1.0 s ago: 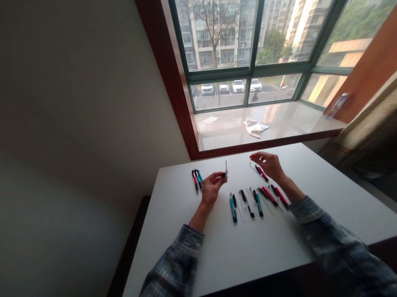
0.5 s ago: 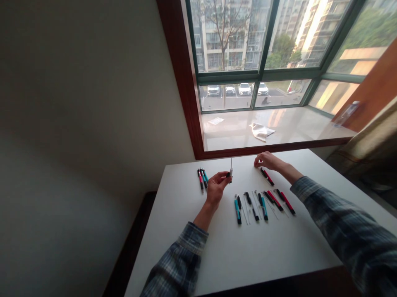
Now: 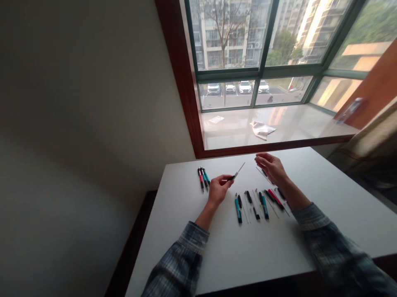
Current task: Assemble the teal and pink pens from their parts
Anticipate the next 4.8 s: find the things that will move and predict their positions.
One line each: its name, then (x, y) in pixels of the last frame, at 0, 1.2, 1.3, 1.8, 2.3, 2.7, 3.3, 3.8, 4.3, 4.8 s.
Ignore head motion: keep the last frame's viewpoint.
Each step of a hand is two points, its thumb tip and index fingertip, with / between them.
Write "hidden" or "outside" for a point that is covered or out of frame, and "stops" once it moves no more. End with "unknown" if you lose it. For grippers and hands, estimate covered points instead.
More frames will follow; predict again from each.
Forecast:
white pen barrel with refill: (235, 176) (241, 176) (242, 176) (238, 172) (229, 170) (230, 171) (233, 174) (236, 174) stops
black grip of white pen: (230, 178) (236, 179) (237, 180) (269, 154) (253, 165) (252, 161) (244, 168) (244, 171) stops
left hand: (234, 181)/(234, 177) (238, 182)/(238, 178) (240, 183)/(239, 180) (235, 179)/(235, 175) (224, 174)/(227, 170) (225, 174)/(228, 171) (229, 177)/(232, 174) (229, 178)/(233, 175) (231, 179)/(235, 176) (231, 179)/(236, 176)
right hand: (257, 158)/(256, 156) (242, 179)/(239, 173) (240, 181)/(238, 178) (269, 152)/(263, 150) (252, 166)/(253, 163) (254, 164)/(252, 158) (246, 171)/(243, 165) (244, 173)/(242, 170) (244, 173)/(245, 176) (246, 173)/(246, 177)

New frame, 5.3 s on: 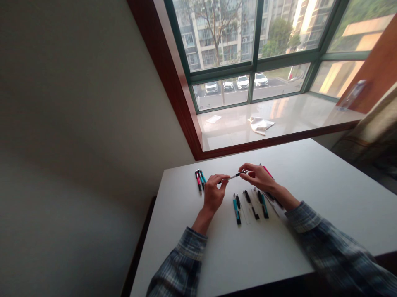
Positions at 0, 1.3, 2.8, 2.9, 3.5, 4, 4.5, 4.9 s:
white pen barrel with refill: (231, 177) (218, 177) (208, 176) stops
black grip of white pen: (238, 174) (224, 183) (211, 184) stops
black grip of pink pen: (262, 169) (262, 169) (262, 169) (264, 167) (243, 175) (238, 178) stops
left hand: (227, 181)/(231, 177) (194, 172)/(197, 167) unknown
right hand: (240, 175)/(241, 176) (225, 185)/(223, 183) (261, 165)/(260, 160) (262, 162)/(261, 158) (248, 171)/(248, 167) (260, 161)/(260, 161) (246, 176)/(243, 174) (245, 176)/(244, 178)

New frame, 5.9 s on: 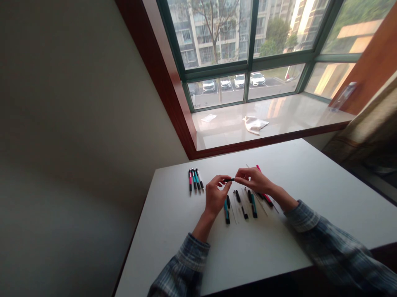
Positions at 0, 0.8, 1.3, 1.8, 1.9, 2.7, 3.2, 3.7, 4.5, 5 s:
pink pen barrel: (259, 169) (260, 175) (252, 176) (226, 183) stops
black grip of pink pen: (228, 179) (222, 174) (225, 174) (226, 175) (226, 175) (230, 178) stops
thin ink refill: (251, 174) (251, 174) (251, 174) (251, 174) (251, 174) (251, 174) (252, 174) (253, 175) (243, 156) (232, 168)
left hand: (232, 181)/(232, 178) (226, 177)/(224, 175) (230, 179)/(229, 176) stops
right hand: (235, 180)/(237, 182) (257, 164)/(259, 164) (249, 167)/(249, 164) (247, 171)/(246, 166) (255, 171)/(255, 167) (243, 165)/(238, 163) (235, 174)/(233, 172) (256, 170)/(257, 171) (241, 163)/(241, 161) (243, 165)/(241, 162)

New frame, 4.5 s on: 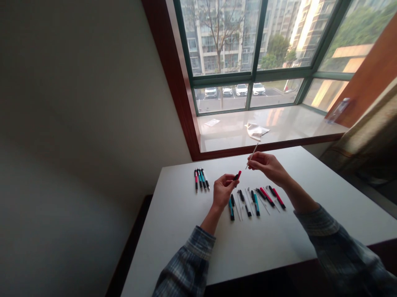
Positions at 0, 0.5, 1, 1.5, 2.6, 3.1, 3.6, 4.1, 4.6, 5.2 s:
pink pen barrel: (238, 176) (237, 175) (236, 175) (239, 177) (241, 177) (242, 177) (245, 178) (237, 176) (230, 174) (231, 175)
black grip of pink pen: (236, 177) (235, 178) (234, 176) (234, 180) (237, 180) (237, 180) (241, 181) (266, 154) (255, 164) (251, 166)
thin ink refill: (252, 155) (240, 166) (240, 163) (246, 168) (248, 169) (247, 171) (251, 172) (245, 168) (241, 170) (241, 170)
left hand: (240, 180)/(237, 178) (240, 180)/(237, 177) (239, 180)/(236, 177) (239, 182)/(237, 179) (241, 182)/(239, 180) (240, 182)/(239, 180) (244, 182)/(243, 181) (237, 181)/(237, 177) (229, 177)/(231, 175) (229, 178)/(231, 175)
right hand: (249, 162)/(248, 161) (249, 165)/(247, 163) (268, 164)/(268, 165) (257, 161)/(255, 158) (254, 166)/(253, 159) (252, 169)/(250, 163) (245, 184)/(244, 175) (269, 155)/(266, 152) (255, 164)/(255, 160) (254, 166)/(252, 163)

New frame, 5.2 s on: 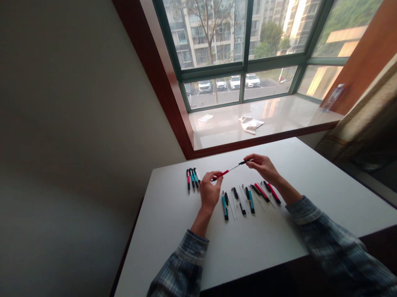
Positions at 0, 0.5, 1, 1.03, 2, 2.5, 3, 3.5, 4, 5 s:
pink pen barrel: (223, 173) (224, 173) (227, 176) (227, 175) (227, 174) (229, 176) (231, 175) (229, 181) (222, 174) (195, 183)
black grip of pink pen: (243, 163) (241, 164) (236, 173) (236, 173) (234, 172) (236, 173) (236, 174) (232, 180) (231, 177) hidden
left hand: (221, 176)/(223, 174) (222, 177)/(224, 174) (225, 179)/(228, 176) (225, 179)/(228, 176) (224, 178)/(227, 177) (226, 179)/(228, 177) (227, 179)/(229, 177) (225, 178)/(222, 174) (205, 174)/(207, 171) (199, 176)/(202, 175)
right hand: (246, 163)/(244, 160) (245, 166)/(244, 162) (238, 171)/(240, 174) (238, 171)/(240, 174) (238, 173)/(237, 171) (238, 170)/(240, 175) (238, 171)/(240, 175) (234, 179)/(235, 179) (232, 179)/(227, 176) (226, 198)/(217, 186)

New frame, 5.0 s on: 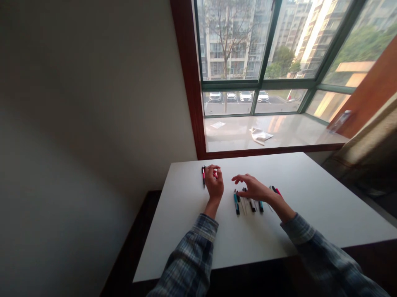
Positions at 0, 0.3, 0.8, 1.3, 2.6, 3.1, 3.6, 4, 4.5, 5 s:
black grip of teal pen: (238, 196) (238, 196) (241, 191) (228, 185) (228, 187) stops
left hand: (218, 169)/(221, 169) (218, 175)/(220, 174) (223, 180)/(226, 180) (230, 187)/(231, 184) (230, 189)/(231, 187) (230, 189)/(231, 187) (230, 189)/(231, 187) (231, 189)/(232, 187) (233, 191)/(234, 189) (232, 190)/(231, 186)
right hand: (238, 193)/(232, 181) (239, 201)/(232, 187) (238, 194)/(236, 188) (234, 185)/(234, 182) (235, 187)/(233, 185) (235, 187)/(233, 185) (235, 187)/(233, 186) (235, 186)/(235, 192) (235, 188)/(236, 192) (234, 189)/(236, 191)

